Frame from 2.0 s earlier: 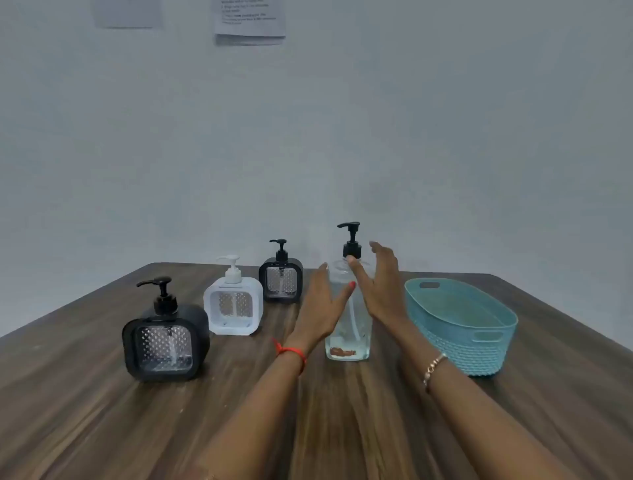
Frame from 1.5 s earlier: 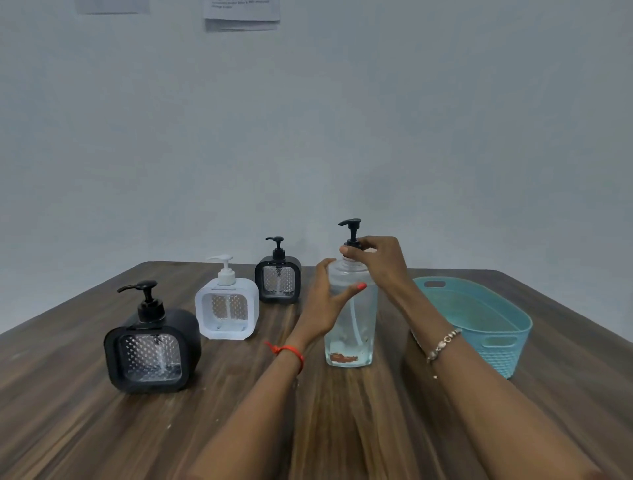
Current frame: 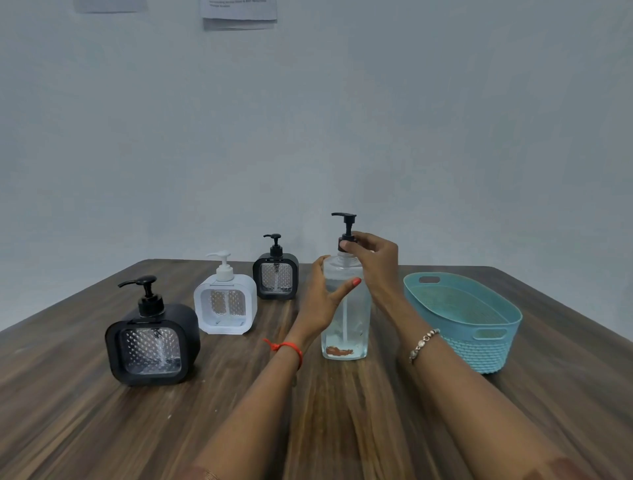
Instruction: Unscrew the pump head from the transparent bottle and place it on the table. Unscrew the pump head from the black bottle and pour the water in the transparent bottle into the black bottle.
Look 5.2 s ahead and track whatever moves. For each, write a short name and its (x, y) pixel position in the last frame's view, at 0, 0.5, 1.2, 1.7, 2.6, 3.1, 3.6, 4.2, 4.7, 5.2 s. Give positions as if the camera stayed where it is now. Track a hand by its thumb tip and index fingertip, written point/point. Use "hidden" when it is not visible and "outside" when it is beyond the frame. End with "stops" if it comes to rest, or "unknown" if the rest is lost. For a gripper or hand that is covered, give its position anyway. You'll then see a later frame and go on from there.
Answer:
tall transparent bottle: (346, 308) (347, 308) (346, 309) (347, 307) (348, 309) (347, 306) (349, 310) (347, 311) (337, 317) (337, 317)
black pump head with long tube: (347, 240) (348, 239) (349, 238) (372, 187) (431, 120) (464, 131) (396, 371) (373, 368) stops
left hand: (360, 277)/(339, 255) (359, 279)/(338, 257) (362, 278)/(341, 259) (360, 278)/(343, 260) (359, 278)/(341, 259) (358, 277)/(341, 258) (358, 278)/(339, 259) (355, 288)/(347, 271) (230, 261)/(225, 248) (152, 322)/(118, 306)
right hand: (345, 243)/(349, 236) (338, 249)/(350, 238) (327, 244)/(337, 242) (355, 185)/(360, 208) (412, 115)/(408, 129) (440, 138)/(452, 125) (411, 369)/(368, 348) (408, 341)/(375, 326) (249, 287)/(234, 278) (141, 308)/(171, 284)

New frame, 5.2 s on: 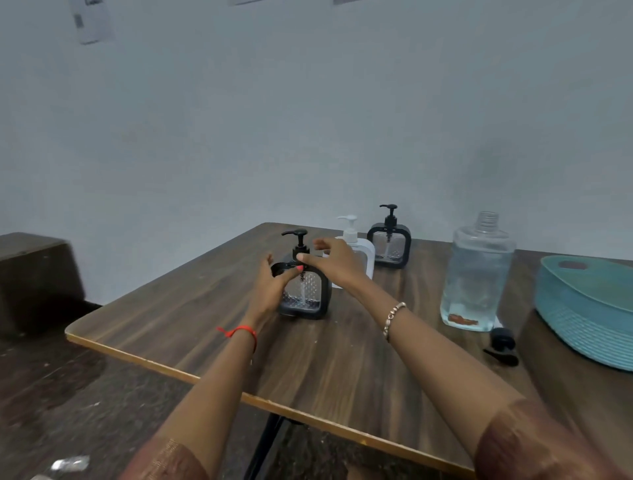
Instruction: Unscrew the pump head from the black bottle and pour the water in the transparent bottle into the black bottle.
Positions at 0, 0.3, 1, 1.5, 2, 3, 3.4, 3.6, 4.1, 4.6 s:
black square bottle: (303, 290) (306, 290) (400, 296) (417, 293) (403, 294) (380, 294) (388, 292) (392, 290) (408, 271) (409, 270)
black pump head with short tube: (301, 249) (305, 249) (411, 244) (427, 243) (417, 243) (449, 242) (426, 336) (433, 341) stops
left hand: (302, 268)/(273, 252) (307, 274)/(287, 257) (406, 277)/(399, 262) (422, 273)/(414, 257) (416, 275)/(399, 261) (386, 273)/(370, 259) (389, 271)/(376, 261) (392, 269)/(378, 257) (408, 256)/(398, 248) (412, 259)/(399, 243)
right hand: (298, 254)/(314, 239) (296, 253)/(302, 250) (392, 253)/(412, 265) (427, 251)/(419, 243) (404, 251)/(413, 246) (435, 256)/(437, 231) (439, 342)/(411, 326) (443, 341)/(415, 320) (490, 266)/(511, 244) (461, 277)/(474, 259)

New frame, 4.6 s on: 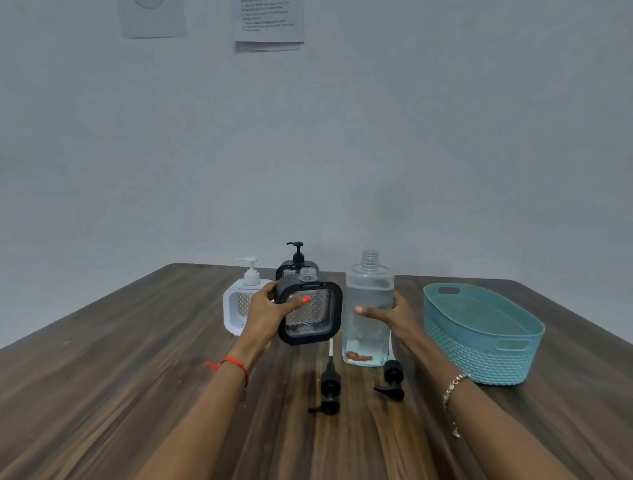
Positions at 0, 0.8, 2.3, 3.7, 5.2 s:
tall transparent bottle: (368, 313) (392, 292) (393, 304) (411, 306) (409, 305)
black square bottle: (309, 310) (318, 294) (323, 305) (334, 320) (335, 324)
left hand: (308, 300)/(296, 284) (326, 284)/(302, 267) (337, 299)/(309, 281) (347, 310)/(316, 293) (349, 312)/(319, 297)
right hand: (354, 314)/(367, 293) (367, 291)/(381, 244) (391, 311)/(379, 259) (401, 316)/(388, 265) (400, 319)/(388, 269)

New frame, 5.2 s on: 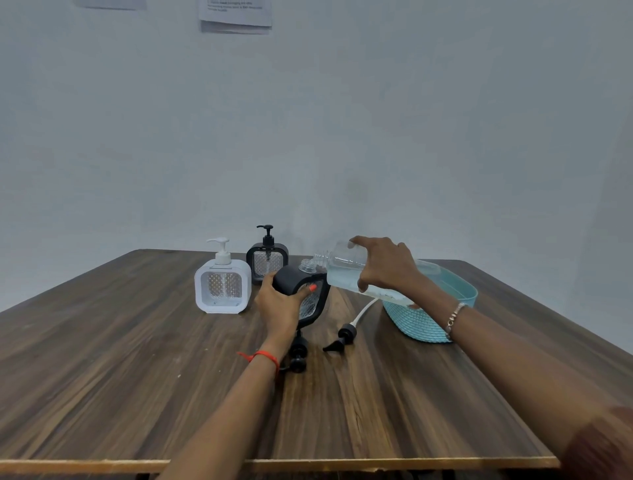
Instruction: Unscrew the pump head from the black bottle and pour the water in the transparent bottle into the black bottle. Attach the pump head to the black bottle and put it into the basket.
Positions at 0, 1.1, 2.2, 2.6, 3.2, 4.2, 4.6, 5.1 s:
tall transparent bottle: (364, 272) (360, 269) (328, 264) (328, 269) (337, 285) stops
black square bottle: (302, 295) (299, 295) (274, 288) (272, 287) (273, 289) (299, 298) (303, 299) (305, 300)
black pump head with short tube: (298, 350) (298, 350) (298, 350) (298, 350) (292, 349) (328, 195) (314, 225) (308, 255)
left hand: (315, 284)/(287, 272) (312, 281)/(284, 269) (282, 275)/(263, 266) (278, 274)/(259, 265) (279, 276)/(260, 267) (300, 287)/(282, 269) (304, 288)/(287, 270) (305, 289)/(293, 269)
right hand: (358, 287)/(349, 244) (354, 285)/(347, 242) (328, 272)/(334, 247) (330, 275)/(338, 249) (306, 351)/(279, 342) (312, 208)/(315, 197) (300, 240)/(304, 230) (302, 256)/(300, 256)

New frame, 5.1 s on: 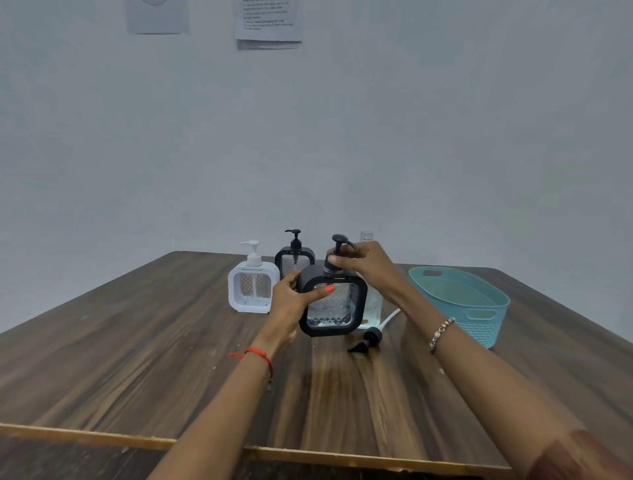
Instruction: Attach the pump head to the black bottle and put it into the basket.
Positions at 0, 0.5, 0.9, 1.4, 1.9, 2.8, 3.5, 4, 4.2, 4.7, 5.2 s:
black square bottle: (332, 302) (332, 306) (335, 306) (337, 304) (336, 304) (352, 305) (436, 268) (470, 276) (467, 289) (466, 304) (466, 304)
black pump head with short tube: (335, 258) (332, 263) (337, 262) (339, 260) (335, 260) (356, 258) (439, 222) (476, 236) (475, 253) (472, 279) (468, 280)
left hand: (332, 291)/(321, 272) (333, 295)/(320, 277) (334, 295)/(322, 276) (338, 292)/(327, 273) (337, 291)/(325, 274) (360, 290)/(344, 276) (439, 253)/(430, 241) (472, 260)/(459, 247) (473, 272)/(457, 261) (462, 293)/(451, 290) (470, 288)/(458, 286)
right hand: (330, 259)/(328, 259) (336, 267)/(348, 272) (328, 269)/(336, 258) (331, 271)/(336, 259) (331, 270)/(336, 253) (341, 262)/(355, 251) (458, 258)/(460, 233) (493, 266)/(491, 237) (490, 282)/(487, 260) (490, 302)/(482, 288) (498, 284)/(484, 282)

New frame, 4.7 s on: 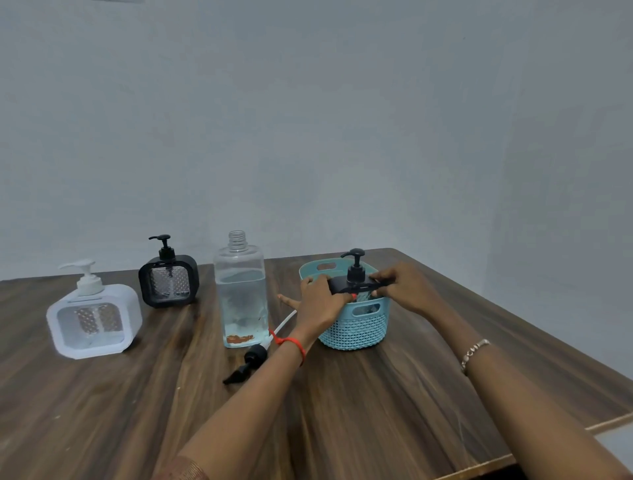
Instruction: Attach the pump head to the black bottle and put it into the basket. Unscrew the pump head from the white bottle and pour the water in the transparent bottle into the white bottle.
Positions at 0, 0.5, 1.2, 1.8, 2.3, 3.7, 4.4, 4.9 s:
white square bottle: (95, 321) (95, 321) (95, 321) (95, 321) (101, 314) (150, 326) (156, 321) (151, 325)
white pump head: (88, 278) (88, 278) (88, 278) (88, 278) (96, 270) (145, 264) (145, 258) (146, 257)
left hand: (347, 287)/(338, 285) (351, 282)/(343, 281) (168, 248)/(175, 238) (96, 303)/(78, 307) (95, 304)/(80, 300) (149, 317)/(144, 294) stops
right hand: (375, 292)/(368, 277) (378, 273)/(368, 272) (215, 235)/(201, 222) (113, 312)/(135, 278) (120, 304)/(128, 284) (139, 284)/(140, 268) (133, 280)/(153, 255) (125, 276)/(140, 270)

